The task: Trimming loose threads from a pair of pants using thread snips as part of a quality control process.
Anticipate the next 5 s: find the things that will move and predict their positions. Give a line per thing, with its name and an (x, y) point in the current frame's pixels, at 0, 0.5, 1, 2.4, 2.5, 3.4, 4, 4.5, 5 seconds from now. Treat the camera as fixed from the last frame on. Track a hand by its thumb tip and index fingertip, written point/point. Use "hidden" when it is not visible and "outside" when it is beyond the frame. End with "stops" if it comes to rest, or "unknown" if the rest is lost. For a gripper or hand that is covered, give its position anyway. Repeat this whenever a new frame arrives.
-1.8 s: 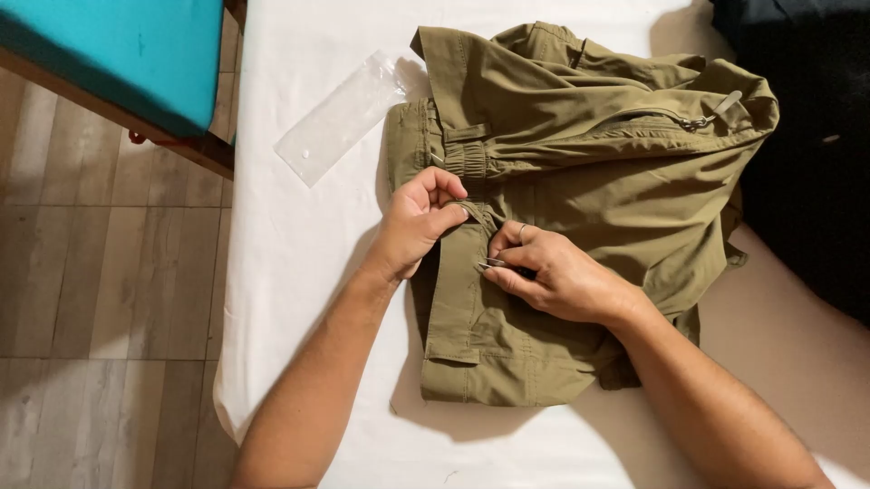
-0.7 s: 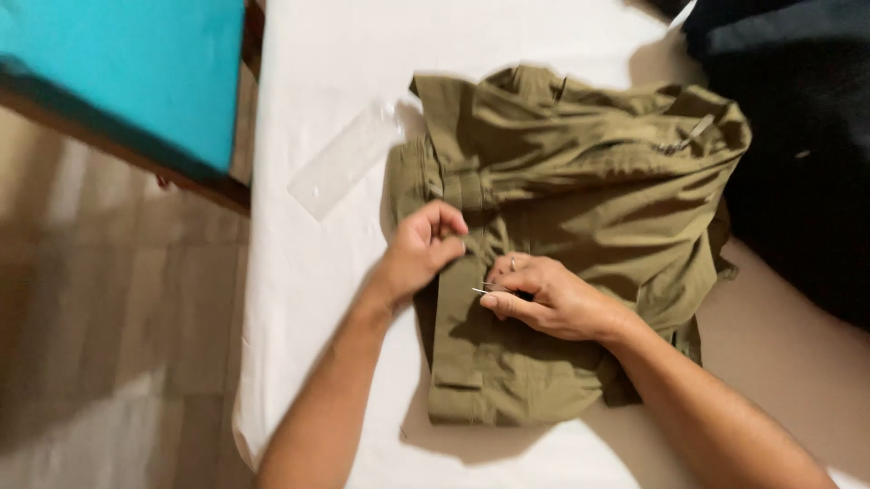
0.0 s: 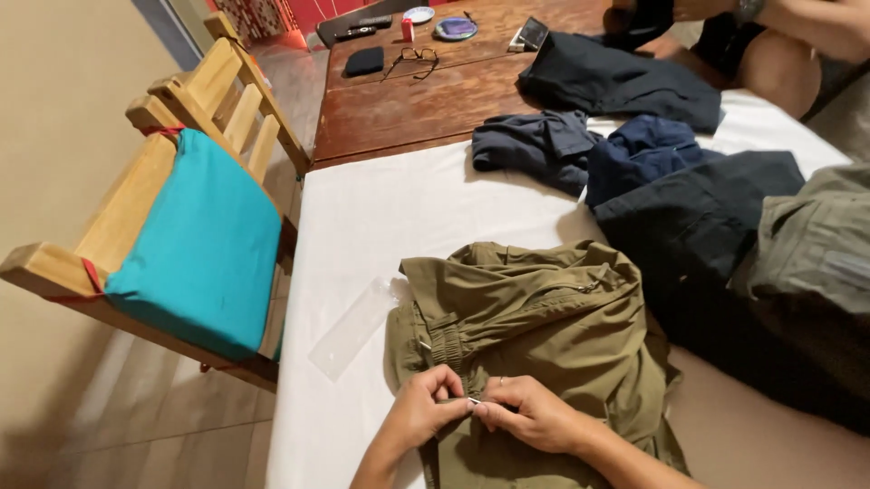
black thread snips: (483, 403) (485, 406) (519, 394) (506, 420) (511, 411) (502, 381) (496, 412) (498, 413) (506, 400)
left hand: (472, 404)/(456, 400) (478, 408)/(460, 413) (475, 412)/(469, 405) (465, 404)/(466, 403) (467, 405)/(467, 401) (471, 397)/(469, 356) (459, 409)/(469, 351) (449, 404)/(468, 352) (475, 402)/(468, 345)
right hand: (477, 408)/(490, 429) (480, 410)/(491, 432) (508, 363)/(501, 392) (495, 389)/(487, 425) (501, 376)/(484, 406) (507, 369)/(489, 388) (489, 389)/(479, 417) (486, 390)/(477, 417) (498, 377)/(483, 398)

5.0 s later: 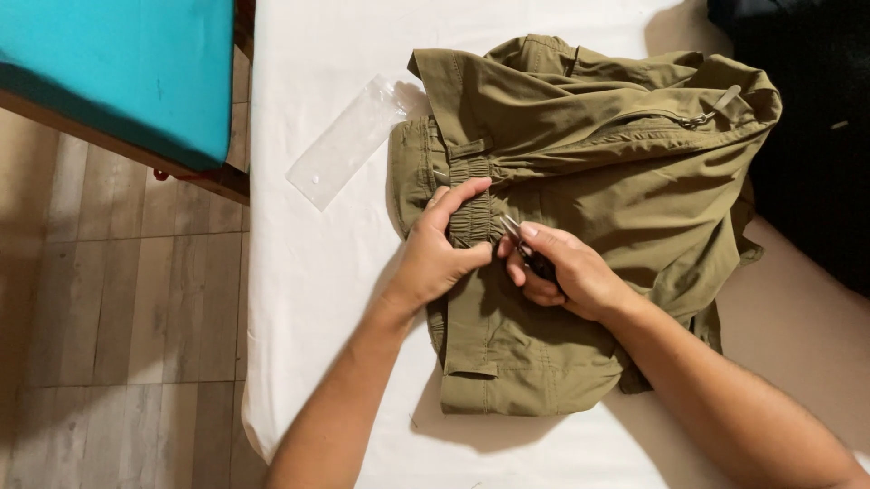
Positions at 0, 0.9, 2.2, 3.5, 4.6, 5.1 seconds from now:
black thread snips: (530, 253) (511, 241) (512, 241) (574, 226) (579, 223) (577, 219)
left hand: (492, 254)/(490, 181) (484, 256)/(503, 178) (488, 252)/(500, 171) (553, 274)/(511, 179) (559, 282)/(521, 214) (552, 281)/(540, 211)
right hand: (525, 226)/(501, 248) (513, 234)/(518, 284) (516, 231)/(514, 267) (546, 241)/(560, 230) (552, 229)/(563, 219) (557, 227)/(559, 217)

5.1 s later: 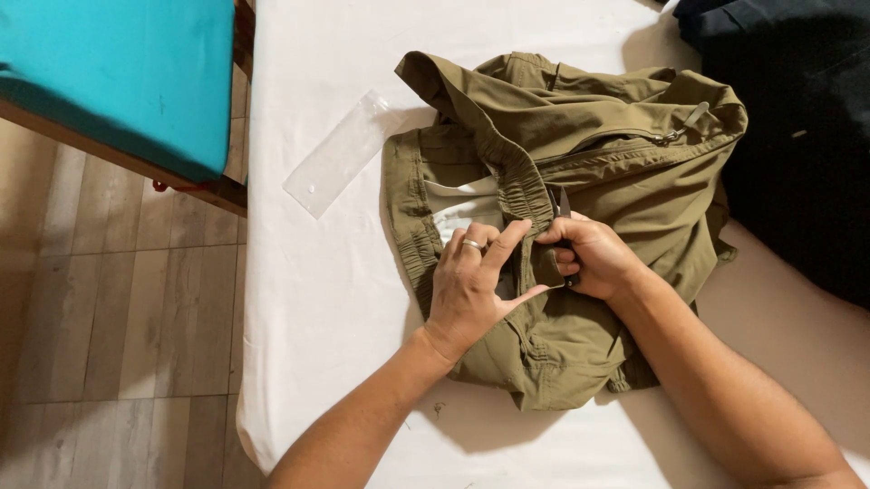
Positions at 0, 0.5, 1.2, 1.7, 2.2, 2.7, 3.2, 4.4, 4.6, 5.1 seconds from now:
black thread snips: (564, 228) (555, 228) (581, 200) (580, 200) (578, 196) (577, 196) (578, 194) (550, 260) stops
left hand: (540, 288)/(527, 220) (533, 300)/(528, 233) (554, 293)/(528, 215) (547, 300)/(518, 208) (562, 305)/(523, 263) (561, 302)/(532, 268) (537, 290)/(528, 269) (517, 274)/(521, 280) (516, 274)/(520, 280) (527, 275)/(523, 282)
right hand: (545, 237)/(547, 226) (500, 262)/(515, 234) (550, 216)/(546, 212) (547, 220)/(538, 206) (554, 189)/(533, 200) (558, 191)/(532, 202) (584, 198)/(581, 189) (542, 265)/(543, 268) (542, 267)/(544, 267) (538, 262)/(537, 274)

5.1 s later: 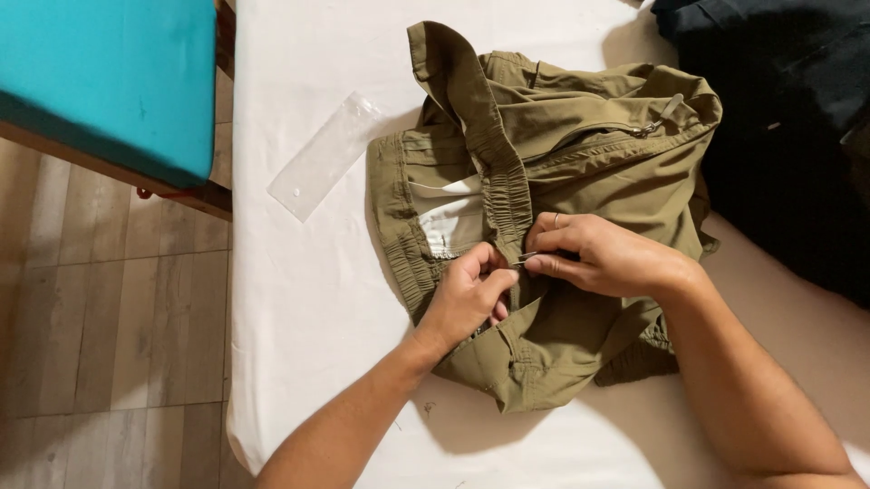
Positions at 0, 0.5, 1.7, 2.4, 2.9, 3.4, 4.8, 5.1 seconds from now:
black thread snips: (534, 257) (562, 259) (544, 239) (536, 246) (545, 232) (543, 226) hidden hidden
left hand: (515, 272)/(512, 280) (498, 273)/(506, 277) (494, 247)/(500, 282) (497, 277)/(468, 278) (455, 248)/(429, 284) (254, 248)/(280, 321) (457, 363)/(466, 366) (465, 378)/(475, 380)
right hand: (525, 259)/(525, 272) (550, 246)/(561, 275) (521, 256)/(529, 253) (506, 260)/(531, 263) (516, 248)/(546, 252) (516, 244)/(544, 251) unknown

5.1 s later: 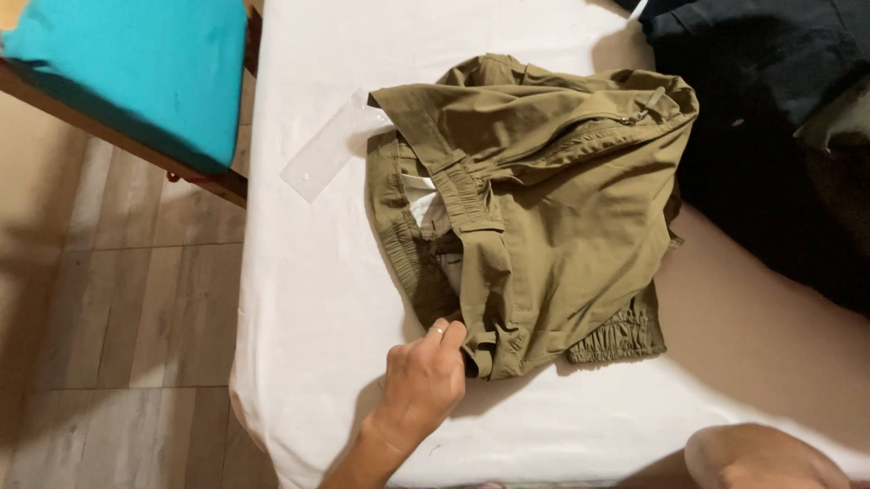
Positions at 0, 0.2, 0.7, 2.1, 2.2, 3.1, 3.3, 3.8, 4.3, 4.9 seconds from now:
black thread snips: hidden hidden hidden (415, 159) (419, 162) (411, 177) (410, 177) (427, 162) (418, 181) (430, 169)
left hand: (445, 348)/(454, 350) (451, 350)/(449, 352) (386, 209)/(373, 201) (365, 184)/(379, 175) (361, 174)/(374, 162) (370, 185)/(381, 177) (370, 188)/(378, 179) (364, 187)/(372, 178) (411, 227)/(381, 244) (347, 296)/(324, 325)

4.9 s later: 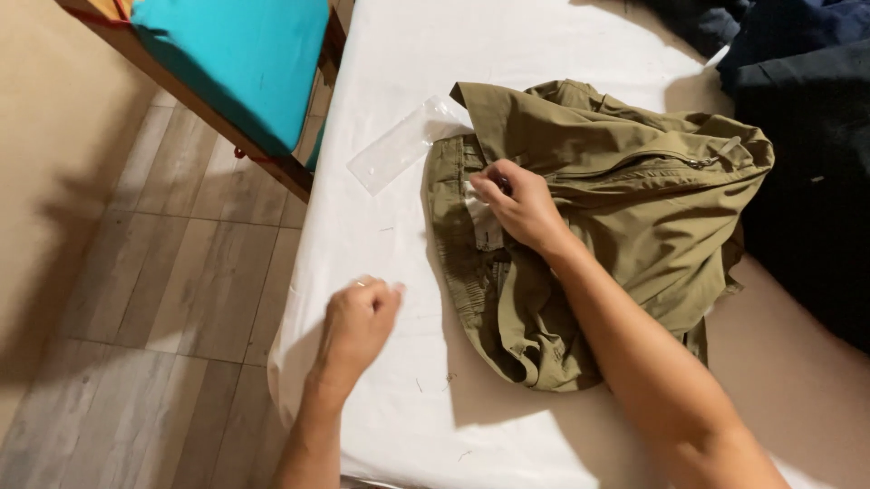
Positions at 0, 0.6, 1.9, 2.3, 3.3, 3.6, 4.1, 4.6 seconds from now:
black thread snips: (500, 183) (521, 288) (507, 310) (506, 308) (530, 322) (510, 256) (491, 229) (493, 228)
left hand: (402, 293)/(376, 317) (444, 327)/(442, 304) (469, 293)/(470, 295) (469, 292)/(472, 296) (376, 272)/(374, 257) (446, 247)/(418, 265) (475, 224)/(450, 222) (473, 223)/(449, 221)
right hand: (464, 196)/(469, 196) (506, 308)/(520, 285) (506, 325)/(518, 313) (505, 321)/(515, 313) (519, 340)/(531, 331) (502, 266)/(509, 272) (486, 231)/(494, 234) (487, 233)/(494, 232)

